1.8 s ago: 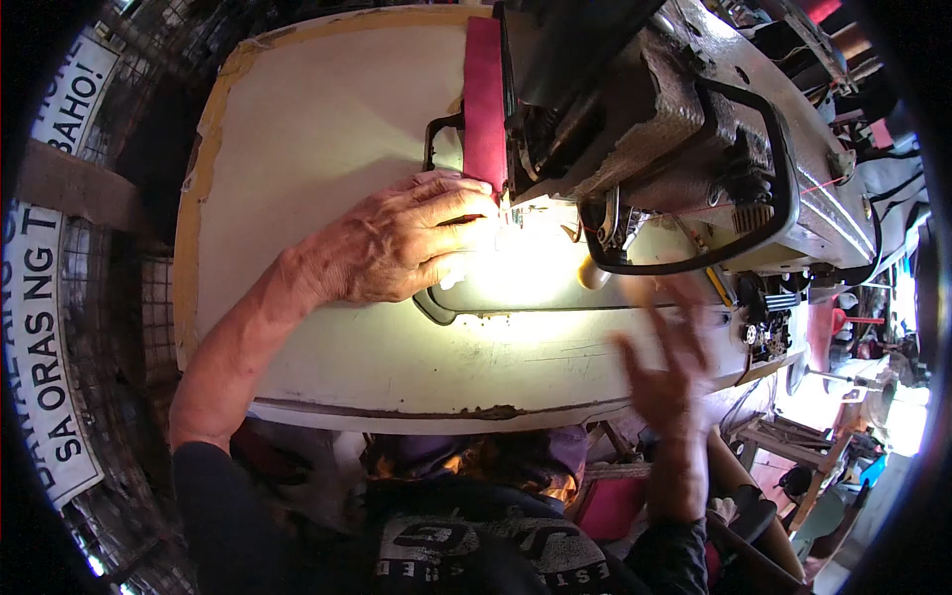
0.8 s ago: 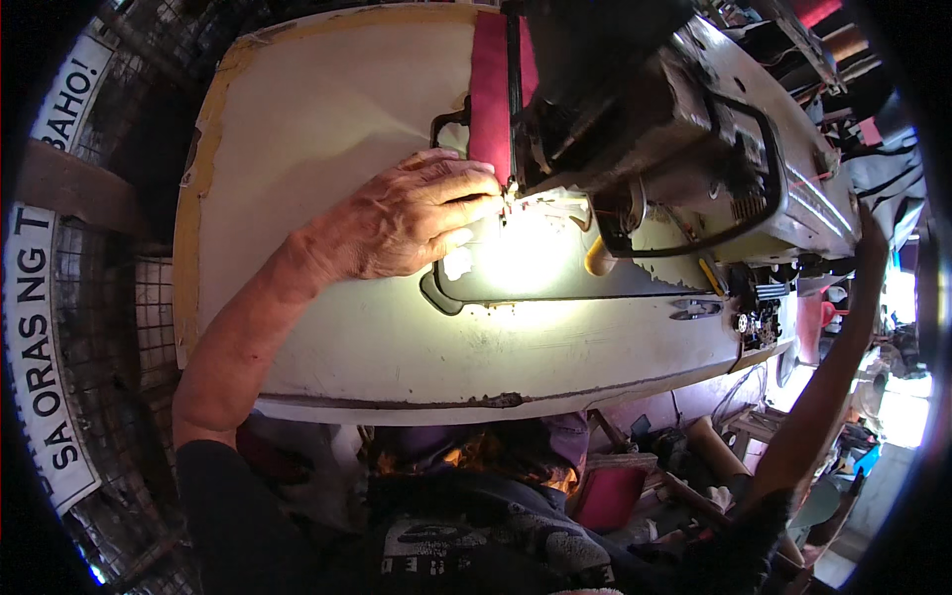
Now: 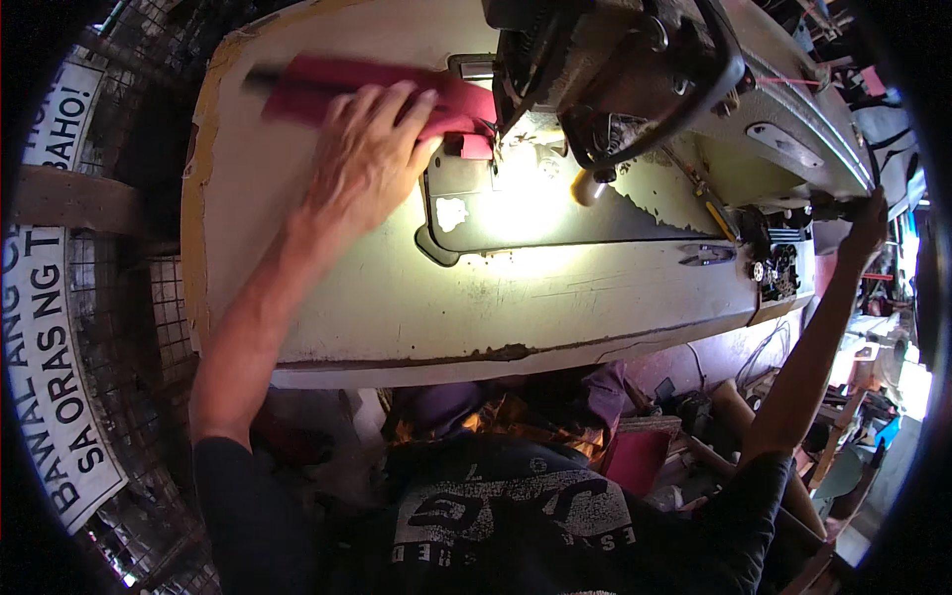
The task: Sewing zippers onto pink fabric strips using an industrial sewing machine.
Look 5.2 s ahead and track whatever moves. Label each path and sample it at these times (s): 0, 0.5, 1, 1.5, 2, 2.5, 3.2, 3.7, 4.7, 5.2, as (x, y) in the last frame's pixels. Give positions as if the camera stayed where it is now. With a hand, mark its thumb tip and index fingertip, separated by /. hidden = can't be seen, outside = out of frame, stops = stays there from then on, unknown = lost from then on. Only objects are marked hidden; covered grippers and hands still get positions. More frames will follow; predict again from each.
pink fabric panel with black zipper: (372, 95) (450, 43) (422, 59) (362, 141) (356, 175) (352, 176) (353, 150) (349, 141) (351, 131) (351, 131)
left hand: (424, 138)/(427, 95) (467, 102)/(492, 93) (455, 160)/(475, 142) (455, 207)/(488, 174) (464, 211)/(487, 181) (465, 210)/(478, 189) (468, 179)/(479, 164) (452, 181)/(488, 148) (433, 195)/(433, 144) (220, 255)/(210, 205)
right hand: (875, 194)/(884, 186) (554, 199)/(551, 168) (522, 183)/(520, 156) (526, 207)/(514, 179) (523, 219)/(506, 192) (521, 221)/(509, 196) (731, 255)/(754, 231) (742, 242)/(773, 227) (742, 245)/(787, 237) (739, 240)/(780, 231)

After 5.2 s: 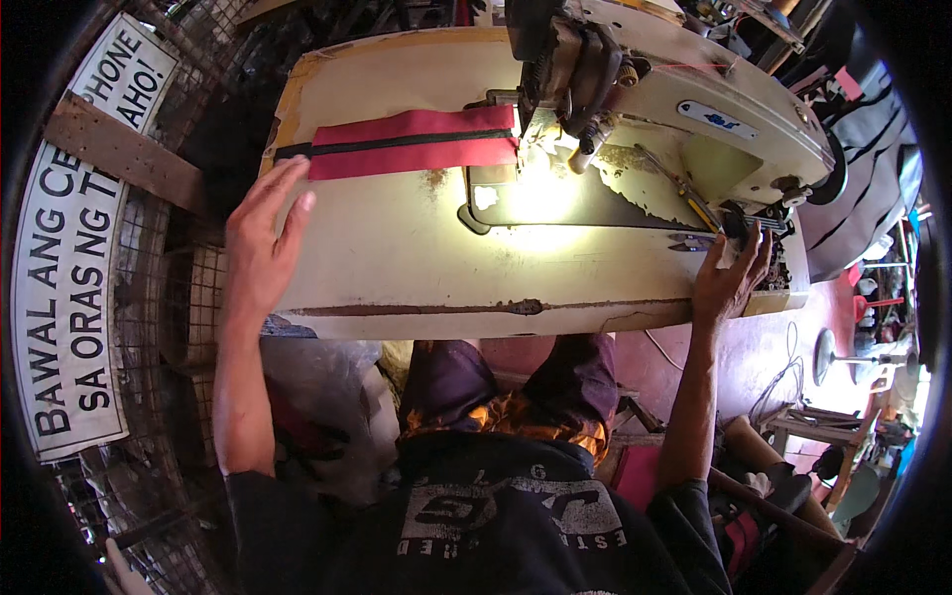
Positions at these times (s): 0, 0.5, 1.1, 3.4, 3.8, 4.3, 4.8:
right hand: (724, 234)/(758, 220) (722, 238)/(754, 220) (720, 238)/(756, 219) (722, 238)/(757, 220) (729, 228)/(758, 216) (596, 228)/(591, 212) (603, 231)/(601, 217)

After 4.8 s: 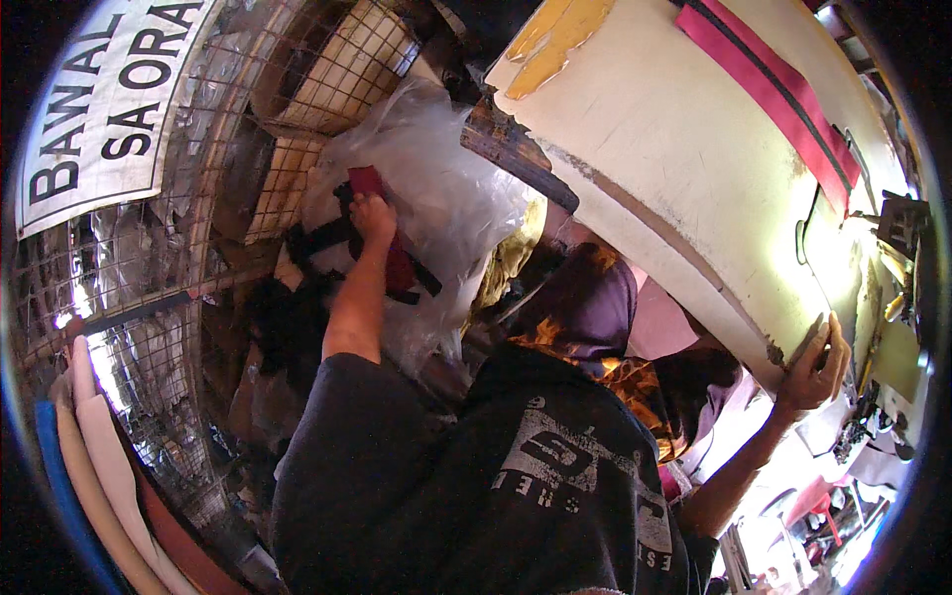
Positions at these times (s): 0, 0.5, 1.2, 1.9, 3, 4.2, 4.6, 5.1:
pink fabric strip: (382, 226) (367, 207) (801, 227) (843, 195) (822, 164) (787, 154) stops
left hand: (389, 203)/(374, 196) (342, 195)/(337, 189) (733, 202)/(770, 208) (803, 235)/(823, 232) (813, 228)/(828, 225) (367, 240)/(365, 234) (341, 230)/(337, 224) (354, 227)/(346, 219)
right hand: (827, 325)/(834, 314) (827, 324)/(833, 311) (807, 322)/(819, 315) (806, 279)/(826, 249) (804, 287)/(828, 256) (857, 383)/(860, 382) stops

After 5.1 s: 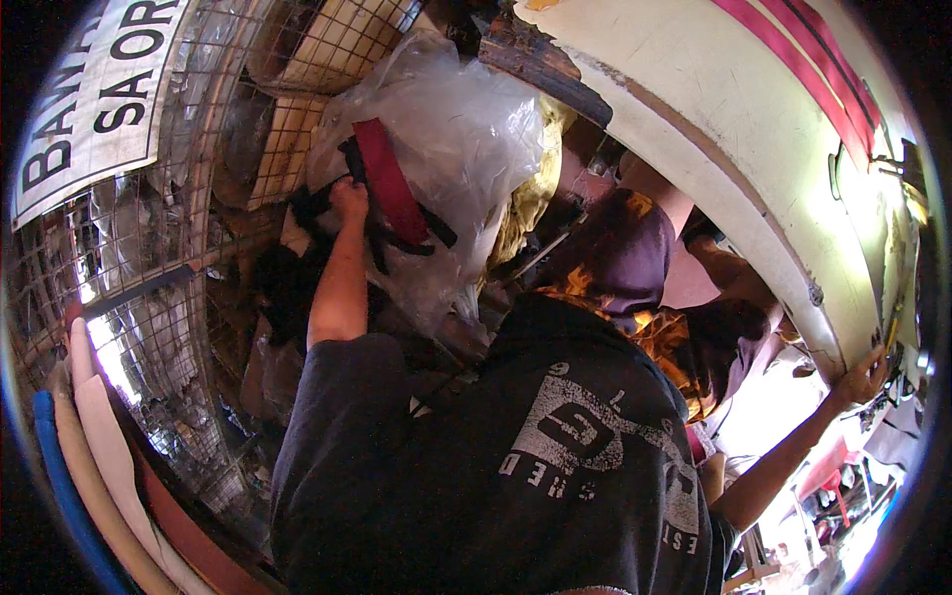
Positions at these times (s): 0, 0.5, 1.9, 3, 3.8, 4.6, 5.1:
pink fabric strip: (806, 71) (806, 71) (818, 78) (818, 85) (824, 89) stops
black zipper: (315, 205) (262, 190) (808, 157) (774, 92) (772, 79) stops
left hand: (361, 186)/(352, 179) (275, 154)/(266, 145) (847, 175)/(854, 174) (844, 178)/(852, 174) (841, 176)/(859, 180) (844, 176)/(863, 182) (848, 185)/(864, 185)
right hand: (879, 349)/(881, 350) (869, 346)/(872, 340) (829, 235)/(851, 206) (854, 223)/(859, 200) (849, 222)/(855, 208) (846, 231)/(856, 200) (855, 225)/(862, 198)

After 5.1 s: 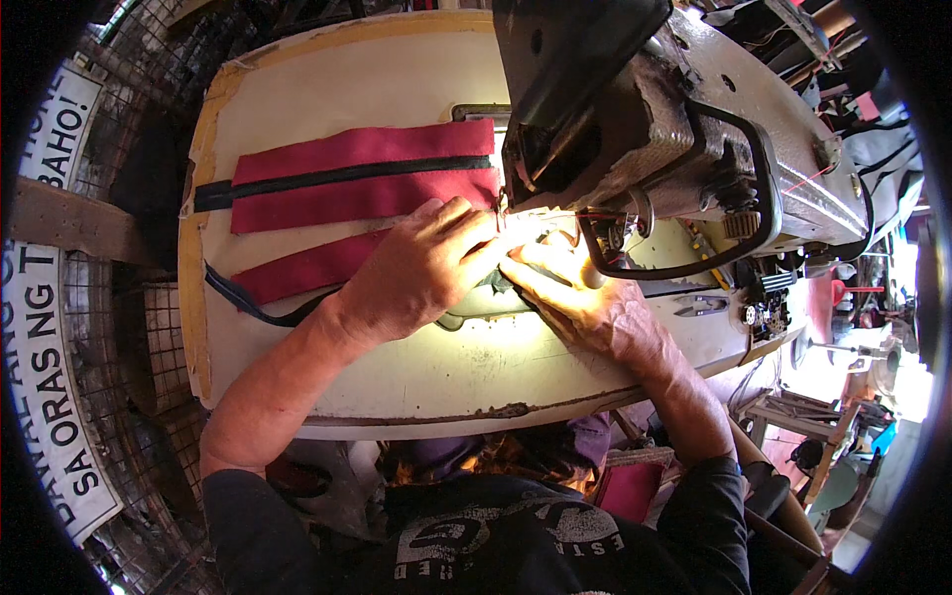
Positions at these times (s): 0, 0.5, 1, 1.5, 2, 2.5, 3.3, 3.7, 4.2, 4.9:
pink fabric strip: (360, 253) (362, 254) (355, 257) (352, 248) (359, 243) (354, 235) (353, 230) (351, 223) (504, 352) (490, 346)
black zipper: (320, 305) (319, 309) (307, 323) (317, 309) (321, 303) (298, 315) (294, 301) (293, 291) (536, 329) (527, 344)
left hand: (486, 270)/(512, 237) (482, 268)/(501, 240) (477, 282)/(501, 252) (471, 278)/(502, 241) (465, 266)/(494, 234) (463, 257)/(494, 224) (456, 258)/(494, 221) (460, 242)/(491, 217) (495, 286)/(505, 250) (471, 394)/(501, 301)
right hand: (531, 287)/(507, 266) (536, 288)/(504, 262) (537, 288)/(510, 258) (532, 289)/(512, 250) (873, 265)/(877, 233) (851, 159)/(845, 134) (854, 192)/(849, 157) (860, 230)/(861, 215) (620, 295)/(614, 273) (524, 294)/(517, 263)

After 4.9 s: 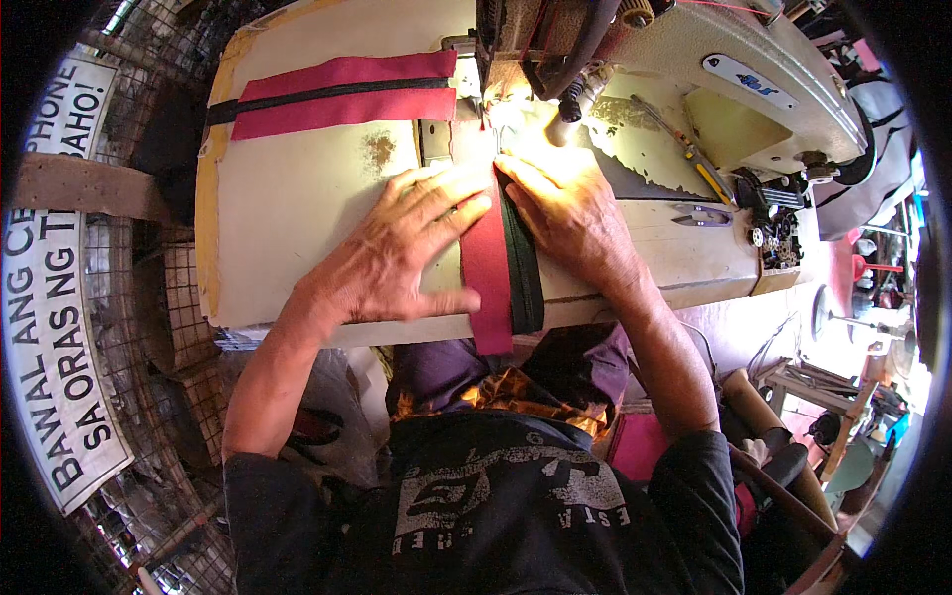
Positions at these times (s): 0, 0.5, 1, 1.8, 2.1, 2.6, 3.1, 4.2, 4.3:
pink fabric strip: (482, 245) (480, 245) (480, 242) (477, 229) (475, 236) (478, 236) (481, 236) (482, 214) (483, 214)
black zipper: (519, 245) (517, 247) (518, 248) (510, 217) (507, 216) (508, 215) (512, 211) (514, 201) (514, 201)
left hand: (465, 298)/(490, 199) (472, 180)/(485, 151) (470, 182)/(484, 143) (459, 310)/(490, 249) (463, 326)/(495, 268) (458, 308)/(493, 265) (482, 206)/(494, 168) (495, 224)/(496, 173) (495, 220)/(496, 169)
right hand: (514, 197)/(505, 164) (513, 193)/(499, 163) (511, 189)/(501, 157) (537, 300)/(521, 266) (531, 314)/(520, 277) (523, 311)/(514, 277) (527, 321)/(508, 280) (524, 294)/(513, 247) (524, 290)/(514, 243)

